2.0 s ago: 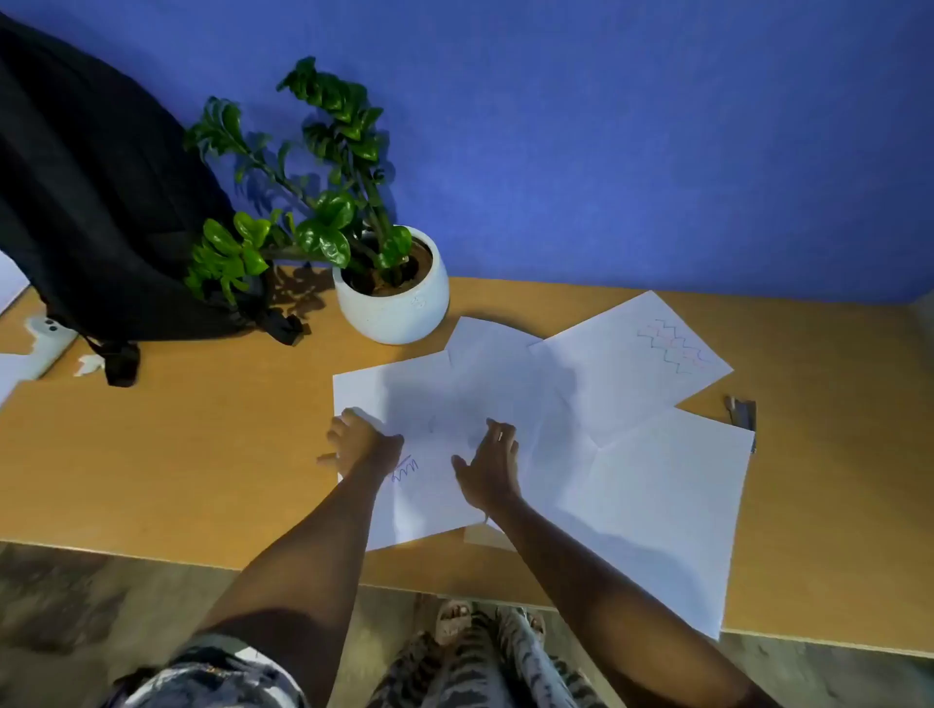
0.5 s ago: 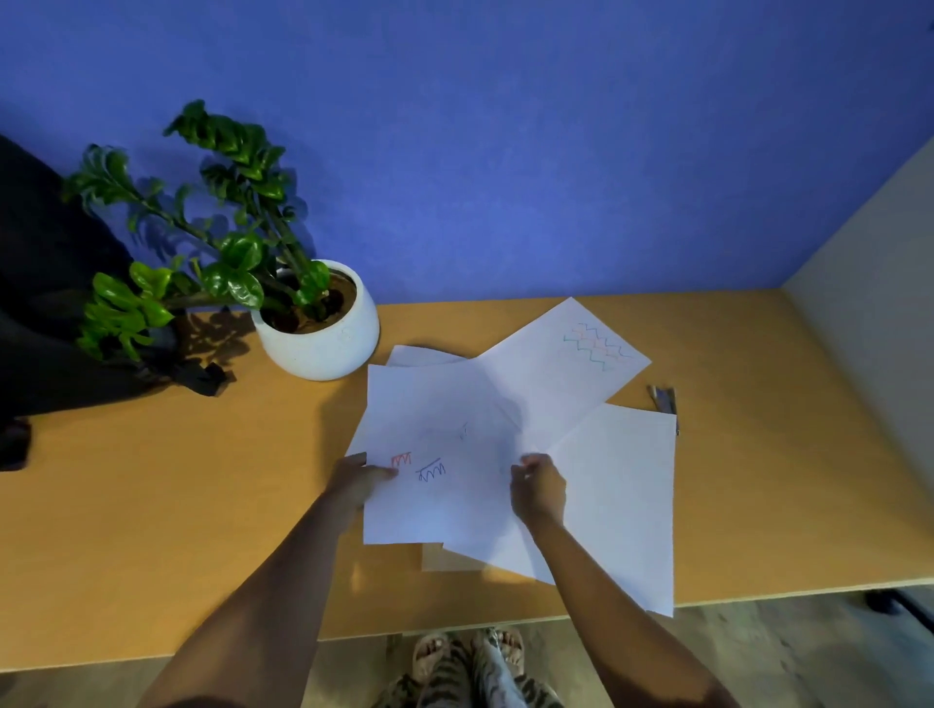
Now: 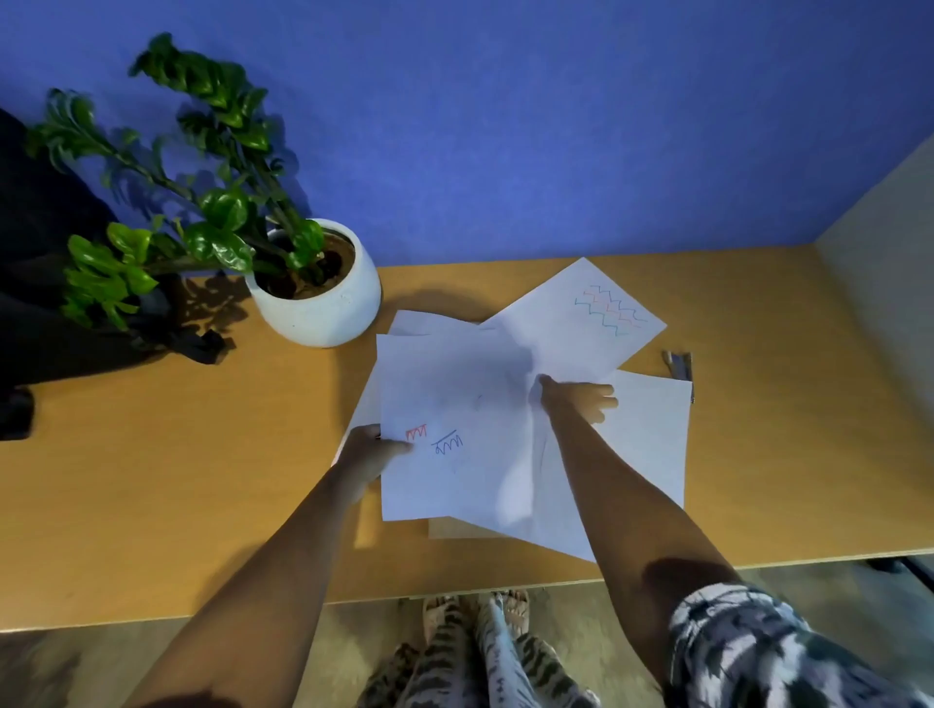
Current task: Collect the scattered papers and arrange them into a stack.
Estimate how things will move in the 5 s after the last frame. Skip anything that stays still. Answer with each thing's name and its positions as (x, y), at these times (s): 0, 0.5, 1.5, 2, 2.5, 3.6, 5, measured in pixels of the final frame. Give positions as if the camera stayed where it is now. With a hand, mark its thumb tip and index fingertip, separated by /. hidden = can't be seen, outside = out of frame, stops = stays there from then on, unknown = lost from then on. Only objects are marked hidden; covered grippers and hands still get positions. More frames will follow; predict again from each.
white sheet with colored zigzag lines: (572, 331) (569, 326) (478, 412) (481, 419) (479, 425) hidden hidden
blank white sheet: (630, 455) (630, 455) (630, 455) (625, 458) (622, 464) (498, 443) (487, 442)
blank white sheet: (552, 504) (552, 504) (552, 504) (552, 504) (552, 504) (552, 504) (694, 388)
left hand: (412, 451)/(408, 440) (416, 438)/(411, 434) (427, 428)/(421, 437) (441, 443)/(431, 429) (434, 447)/(427, 435) (436, 419)/(428, 446) (430, 450)/(421, 440)

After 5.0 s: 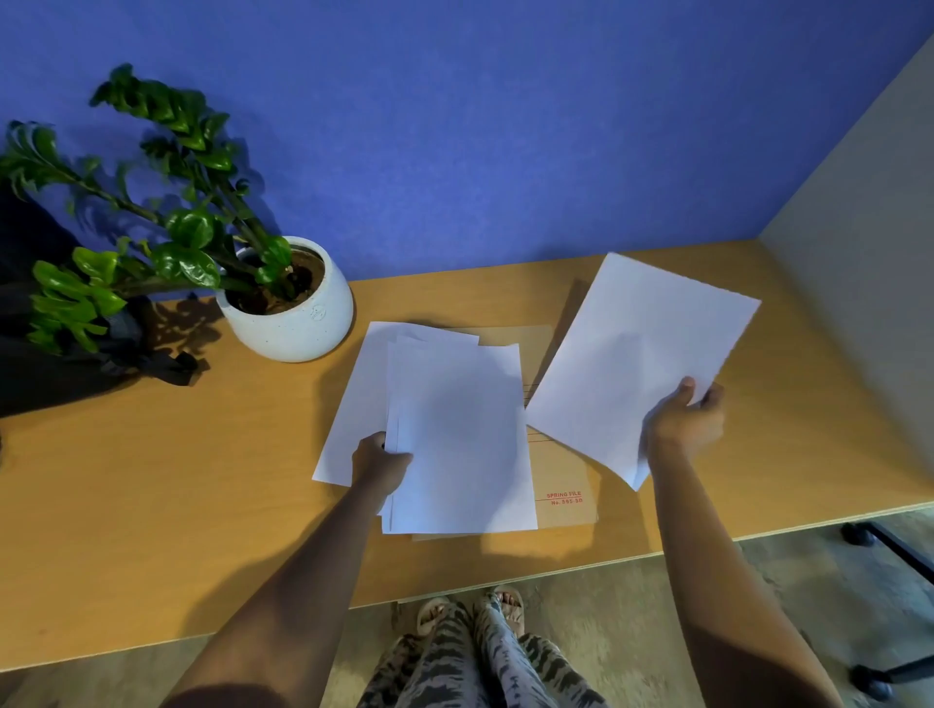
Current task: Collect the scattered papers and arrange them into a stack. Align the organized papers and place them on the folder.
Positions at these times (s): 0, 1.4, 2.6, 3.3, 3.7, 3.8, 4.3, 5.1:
blank white sheet: (639, 365) (490, 430) (502, 446) (507, 447) (502, 457) (502, 472) hidden hidden
blank white sheet: (360, 401) (360, 401) (388, 400) (393, 297) (452, 308) (470, 352) (471, 421) hidden
left hand: (410, 454)/(400, 445) (433, 448)/(428, 431) (395, 432)/(313, 425) (377, 305)/(368, 304) (430, 327)/(425, 329) (441, 365)/(436, 365) (433, 448)/(414, 425) (443, 433)/(400, 413)
right hand: (693, 384)/(690, 387) (527, 413)/(537, 422) (541, 438)/(547, 431) (555, 437)/(552, 436) (561, 433)/(555, 435) (568, 423)/(561, 432) (569, 412)/(561, 431) (535, 419)/(536, 404)

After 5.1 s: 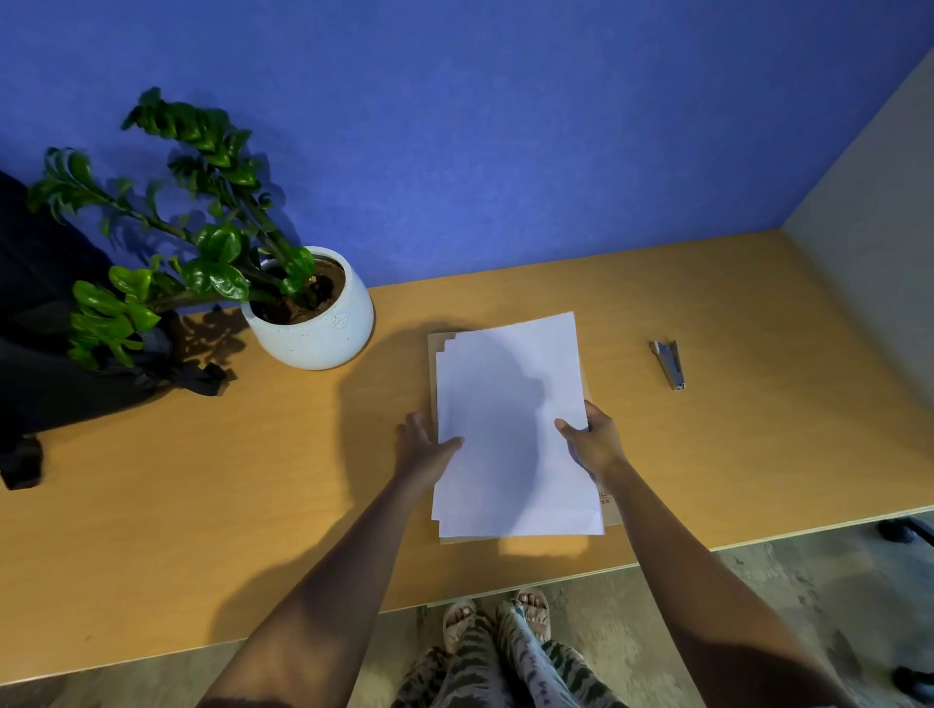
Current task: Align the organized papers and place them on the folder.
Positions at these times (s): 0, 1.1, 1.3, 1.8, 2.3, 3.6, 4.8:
stack of white papers: (514, 431) (528, 360) (533, 356) (536, 358) (534, 358) (533, 356) (531, 371)
left hand: (467, 437)/(423, 417) (489, 333)/(479, 327) (504, 326)/(493, 317) (468, 287)/(484, 300) (508, 303)/(491, 299) (509, 343)/(491, 329) (506, 384)/(488, 361)
right hand: (559, 420)/(560, 405) (569, 345)/(574, 337) (573, 334)/(577, 324) (620, 295)/(606, 311) (569, 335)/(590, 318) (560, 343)/(573, 322) (545, 386)/(560, 366)

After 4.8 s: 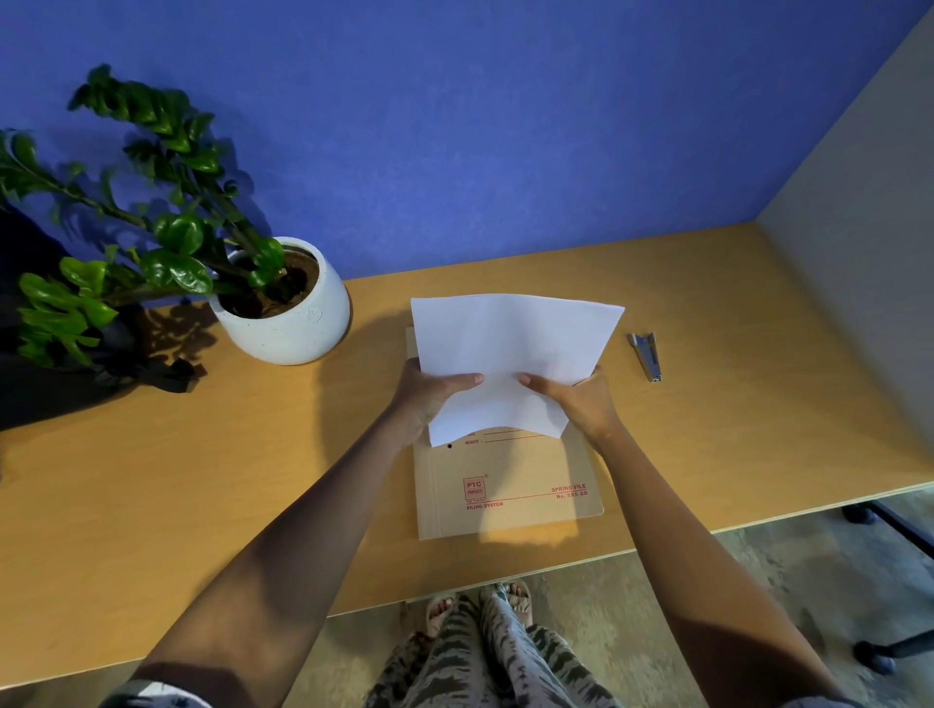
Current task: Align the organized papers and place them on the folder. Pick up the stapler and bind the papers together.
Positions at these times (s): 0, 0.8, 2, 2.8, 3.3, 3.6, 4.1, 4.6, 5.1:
stack of white papers: (508, 365) (508, 366) (506, 438) stops
small metal stapler: (645, 356) (645, 356) (642, 344) (594, 349) (499, 328) (490, 340) (484, 350) stops
left hand: (484, 378)/(465, 355) (483, 377)/(471, 365) (467, 409)/(465, 402) (462, 398)/(458, 396) (459, 407)/(460, 407) (460, 411)/(467, 425) (459, 412)/(466, 428) (458, 414)/(456, 431) (459, 412)/(466, 427)
right hand: (522, 380)/(538, 359) (530, 371)/(535, 358) (615, 357)/(651, 350) (581, 345)/(584, 352) (492, 333)/(499, 337) (484, 355)/(490, 339) (484, 368)/(476, 348) (483, 368)/(479, 348) (485, 370)/(484, 349)

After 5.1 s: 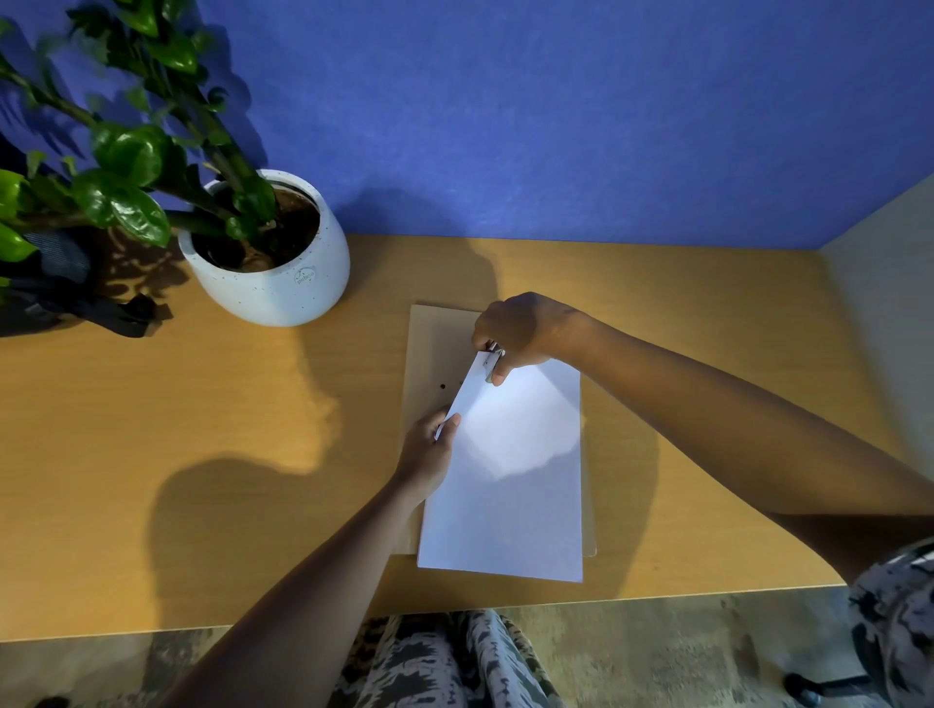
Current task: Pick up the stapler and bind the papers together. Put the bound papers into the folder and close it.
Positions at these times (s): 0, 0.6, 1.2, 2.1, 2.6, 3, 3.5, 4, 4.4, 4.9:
stack of white papers: (509, 461) (509, 461) (508, 459) (504, 456) (503, 454) (504, 455) (508, 440) (515, 434) (523, 429) (544, 418)
small metal stapler: (495, 361) (490, 359) (487, 359) (594, 346) (654, 397) (648, 399) (652, 413) stops
brown folder with red print: (429, 382) (429, 382) (429, 382) (429, 382) (429, 382) (429, 382) (429, 382) (429, 382) (429, 382) (438, 421)
left hand: (455, 417)/(461, 438) (455, 416)/(462, 433) (455, 416)/(463, 436) (446, 410)/(452, 427) (445, 407)/(454, 407) (447, 406)/(453, 403) (451, 392)/(463, 390) (464, 395)/(448, 381) (476, 397)/(458, 383) (420, 352)/(428, 357)
right hand: (495, 380)/(498, 353) (493, 375)/(498, 353) (489, 368)/(500, 355) (596, 337)/(582, 344) (648, 404)/(663, 398) (640, 406)/(662, 400) (576, 408)/(587, 404) (568, 421)/(562, 425) (578, 407)/(573, 403) (591, 381)/(560, 367)

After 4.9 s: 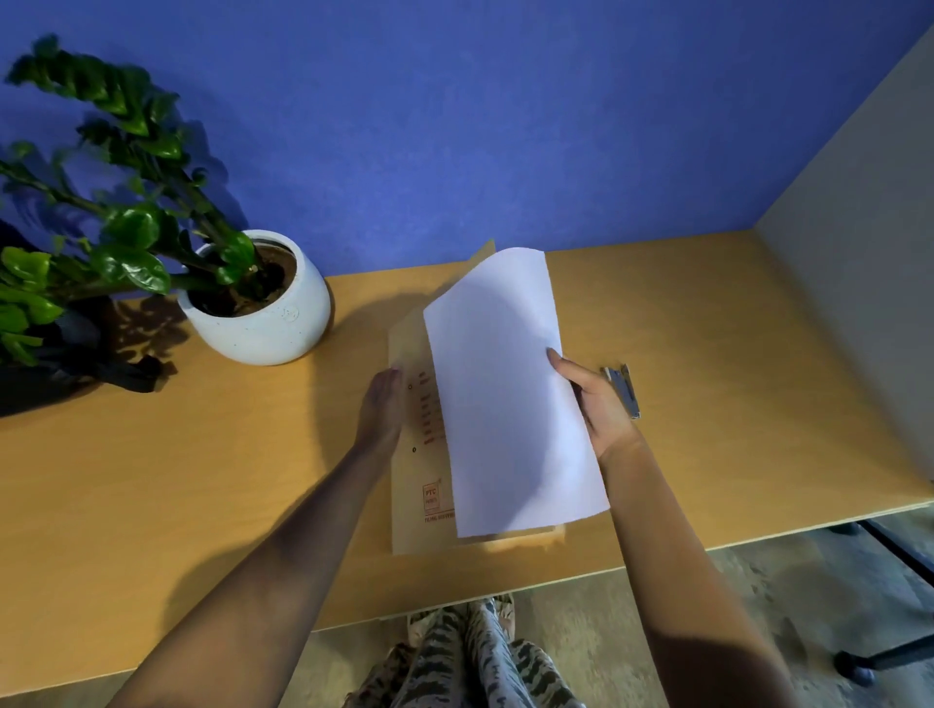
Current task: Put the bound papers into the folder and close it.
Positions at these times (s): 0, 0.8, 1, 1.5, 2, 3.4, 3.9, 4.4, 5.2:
stack of white papers: (508, 397) (296, 435) (342, 417) (501, 393) (476, 422) hidden hidden hidden hidden
brown folder with red print: (423, 423) (479, 414) (493, 416) (390, 442) (391, 442) (473, 416) (481, 424) (479, 428) (455, 388)
left hand: (396, 362)/(406, 367) (198, 322)/(259, 330) (204, 337)/(267, 357) (284, 374)/(308, 378) (308, 369)/(329, 369) (455, 387)/(454, 397) (472, 533)/(456, 445) (459, 556)/(450, 449) (439, 496)/(422, 416)
right hand: (540, 356)/(516, 352) (366, 387)/(335, 391) (405, 363)/(393, 370) (530, 376)/(514, 372) (515, 398)/(515, 392) (539, 323)/(516, 345) (543, 414)/(565, 400) (482, 538)/(492, 469) (476, 480)/(478, 424)

